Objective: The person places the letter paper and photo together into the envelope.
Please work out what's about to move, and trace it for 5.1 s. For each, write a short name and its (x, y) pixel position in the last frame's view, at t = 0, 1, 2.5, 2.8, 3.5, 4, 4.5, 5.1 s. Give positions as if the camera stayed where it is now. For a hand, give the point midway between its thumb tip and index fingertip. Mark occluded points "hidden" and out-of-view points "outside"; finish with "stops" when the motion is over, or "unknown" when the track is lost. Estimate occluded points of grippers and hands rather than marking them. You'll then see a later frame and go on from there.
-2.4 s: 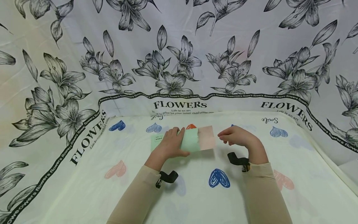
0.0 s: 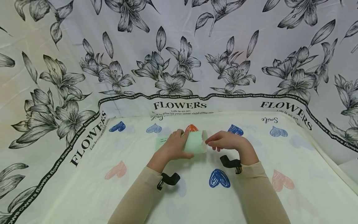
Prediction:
light green envelope: (180, 144) (181, 144) (181, 144) (181, 144) (182, 143) (181, 142) (182, 148) (184, 153)
left hand: (188, 143) (187, 143) (188, 142) (188, 142) (189, 142) (188, 142) (190, 148) (193, 157)
right hand: (204, 145) (200, 147) (200, 147) (200, 146) (199, 148) (206, 141) (212, 136) (213, 135)

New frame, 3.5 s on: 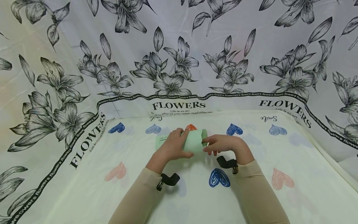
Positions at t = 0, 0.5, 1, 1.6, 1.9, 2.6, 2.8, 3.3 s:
light green envelope: (181, 143) (180, 143) (181, 148) (183, 153) (183, 153) (183, 153) (183, 152) (178, 149)
left hand: (188, 142) (187, 142) (189, 148) (193, 156) (192, 159) (189, 160) (189, 159) (184, 149)
right hand: (198, 148) (205, 141) (211, 135) stops

